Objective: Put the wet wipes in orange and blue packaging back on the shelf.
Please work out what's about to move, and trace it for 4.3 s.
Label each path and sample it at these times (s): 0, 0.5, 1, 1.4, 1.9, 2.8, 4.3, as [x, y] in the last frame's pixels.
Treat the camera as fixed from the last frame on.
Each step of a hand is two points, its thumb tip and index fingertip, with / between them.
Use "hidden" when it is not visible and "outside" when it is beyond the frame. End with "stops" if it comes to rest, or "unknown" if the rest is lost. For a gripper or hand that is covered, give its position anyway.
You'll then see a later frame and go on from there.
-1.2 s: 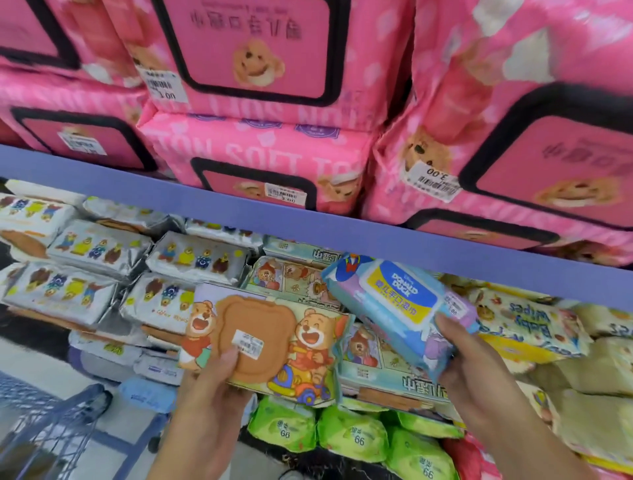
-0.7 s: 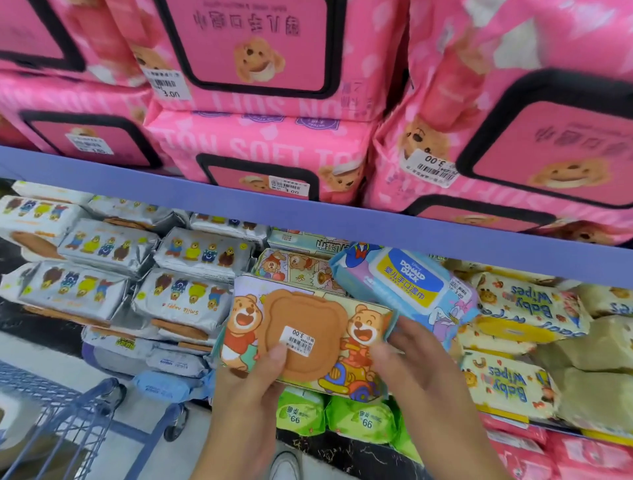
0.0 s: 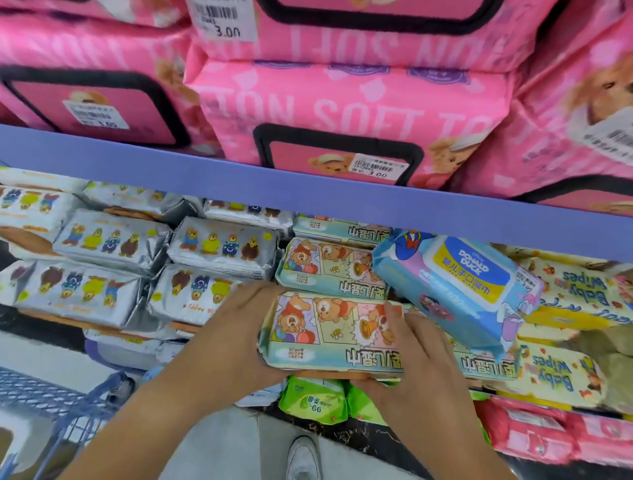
blue Donald Duck wet wipes pack: [457, 287] [457, 287] [456, 285] [481, 297] outside hidden hidden
left hand: [306, 369]/[302, 302] [275, 385]/[280, 310] [413, 257]/[402, 234] [456, 236]/[452, 254] unknown
right hand: [350, 382]/[382, 307] [378, 378]/[398, 329] [470, 335]/[523, 283] [505, 352]/[548, 288] unknown

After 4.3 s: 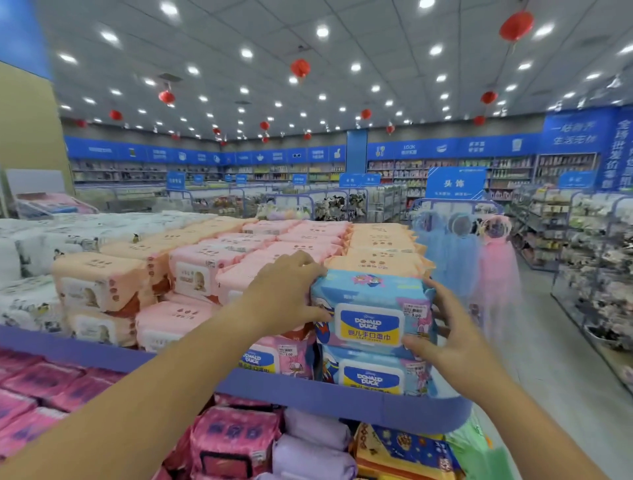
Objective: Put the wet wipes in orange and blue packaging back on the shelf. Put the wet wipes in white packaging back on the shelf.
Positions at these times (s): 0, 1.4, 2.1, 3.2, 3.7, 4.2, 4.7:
left hand: [333, 317]/[324, 274] outside outside outside outside outside outside
right hand: [405, 341]/[418, 285] outside outside outside outside outside outside

